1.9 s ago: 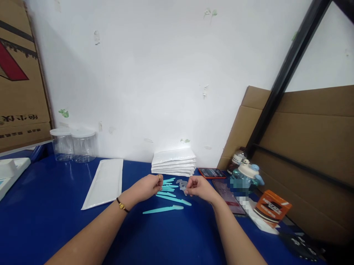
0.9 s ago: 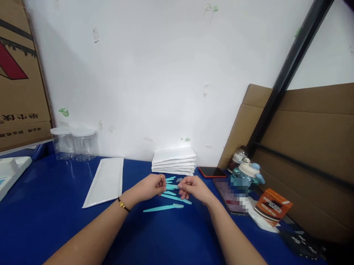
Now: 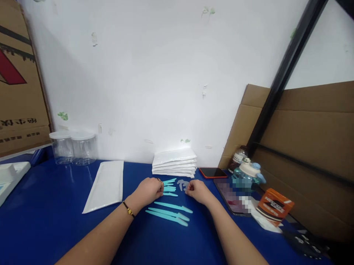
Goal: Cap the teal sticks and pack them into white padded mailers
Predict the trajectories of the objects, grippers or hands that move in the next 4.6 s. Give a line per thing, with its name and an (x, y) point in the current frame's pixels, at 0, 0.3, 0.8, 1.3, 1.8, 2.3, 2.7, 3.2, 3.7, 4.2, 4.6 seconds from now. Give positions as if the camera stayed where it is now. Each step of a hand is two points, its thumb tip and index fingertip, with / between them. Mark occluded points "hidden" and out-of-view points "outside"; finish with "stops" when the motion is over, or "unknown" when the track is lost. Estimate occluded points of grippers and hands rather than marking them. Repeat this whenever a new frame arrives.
left hand: (161, 194)/(161, 195) (165, 182)/(163, 187) (168, 184)/(166, 194) (162, 188)/(162, 187) (159, 188)/(159, 188) (160, 186)/(160, 186) (159, 185)/(159, 186) (162, 196)/(162, 198) (160, 191)/(160, 189) (160, 185)/(158, 189) (164, 181)/(161, 186)
right hand: (187, 193)/(188, 193) (185, 186)/(185, 186) (183, 182)/(182, 182) (184, 188)/(182, 190) (182, 187)/(183, 188) (181, 189)/(181, 189) (183, 188)/(183, 188) (188, 182)/(187, 185) (189, 189)/(187, 189) (187, 182)/(186, 184) (186, 180)/(184, 178)

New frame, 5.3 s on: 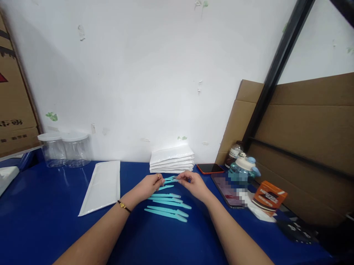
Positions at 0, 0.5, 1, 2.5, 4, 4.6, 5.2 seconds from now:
left hand: (165, 180)/(161, 187) (165, 191)/(161, 192) (166, 197)/(164, 194) (160, 191)/(159, 192) (160, 192)/(160, 193) (156, 183)/(156, 186) (158, 184)/(157, 189)
right hand: (180, 180)/(177, 179) (181, 196)/(180, 196) (193, 179)/(192, 179) (182, 190)/(180, 192) (175, 189)/(174, 193) (184, 181)/(183, 183) (179, 187)/(178, 189)

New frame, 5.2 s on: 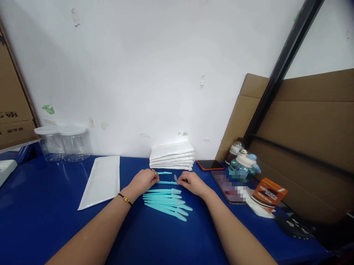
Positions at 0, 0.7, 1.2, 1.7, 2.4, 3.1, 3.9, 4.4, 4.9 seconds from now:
white padded mailer: (102, 181) (102, 181) (102, 181) (102, 181) (102, 181) (102, 181) (103, 181) (141, 254) outside
bunch of teal sticks: (166, 202) (166, 202) (166, 202) (173, 202) (181, 186) (183, 191) (200, 201) (208, 188) (208, 264)
left hand: (157, 179)/(157, 184) (152, 177)/(152, 177) (156, 180)/(156, 180) (168, 219)/(174, 187) (179, 195)/(180, 183) (178, 193)/(178, 180) (109, 191)/(97, 168) outside/(155, 231) outside
right hand: (179, 182)/(178, 185) (180, 180)/(179, 180) (176, 180)/(175, 183) (184, 172)/(181, 172) (187, 167)/(178, 168) (169, 197)/(167, 186) (187, 197)/(184, 192) (193, 202)/(190, 187) outside

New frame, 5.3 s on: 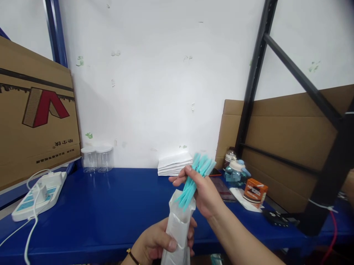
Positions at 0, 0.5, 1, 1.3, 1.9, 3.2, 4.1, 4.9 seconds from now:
white padded mailer: (178, 232) (177, 238) (183, 235) (174, 235) (180, 178) (175, 156) stops
bunch of teal sticks: (194, 182) (182, 215) hidden hidden hidden hidden hidden hidden
white padded mailer: hidden hidden hidden hidden hidden (177, 173) (178, 182) (174, 170)
right hand: (188, 166)/(181, 175) (179, 194)/(171, 192) (186, 206)/(182, 201) (202, 227)/(184, 203) (197, 167)/(196, 167) (191, 156)/(187, 152) (190, 167)/(187, 168) (190, 176)/(184, 176)

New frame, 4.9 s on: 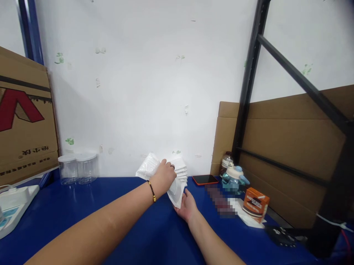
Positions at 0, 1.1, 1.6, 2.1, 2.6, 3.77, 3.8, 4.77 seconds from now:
white padded mailer: (164, 180) (140, 200) (142, 199) (147, 201) (153, 180) (121, 193) (121, 193) (110, 201)
bunch of teal sticks: hidden (175, 198) (173, 203) (174, 204) (160, 206) (167, 203) stops
left hand: (170, 178)/(174, 180) (125, 206)/(135, 198) (128, 207)/(138, 194) (129, 209)/(139, 197) (147, 180)/(156, 176) (125, 194)/(126, 177) (127, 191)/(127, 178) (124, 199)/(131, 187)
right hand: (183, 187)/(176, 187) (188, 185)/(188, 196) (182, 189)/(183, 194) (177, 189)/(180, 192) (178, 183)/(170, 186) (177, 200)/(175, 196) (177, 199)/(175, 194) (177, 195)/(176, 188)

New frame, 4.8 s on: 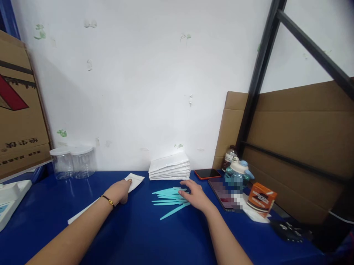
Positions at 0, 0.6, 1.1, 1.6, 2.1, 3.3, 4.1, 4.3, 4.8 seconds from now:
white padded mailer: (110, 197) (119, 193) stops
bunch of teal sticks: (171, 199) (164, 198) (172, 208) (168, 207) stops
left hand: (125, 195)/(131, 182) (122, 183)/(120, 172) (167, 208)/(168, 195) (165, 195)/(164, 197) (159, 186)/(160, 185) (160, 189)/(160, 189) (160, 191)/(159, 190) (164, 198)/(162, 197) (155, 189)/(155, 190)
right hand: (181, 191)/(180, 183) (167, 211)/(165, 190) (176, 196)/(174, 186) (176, 196)/(176, 195) (179, 188)/(178, 186) (184, 190)/(184, 190) (183, 191)/(184, 190) (182, 200)/(182, 198) (186, 187)/(187, 187)

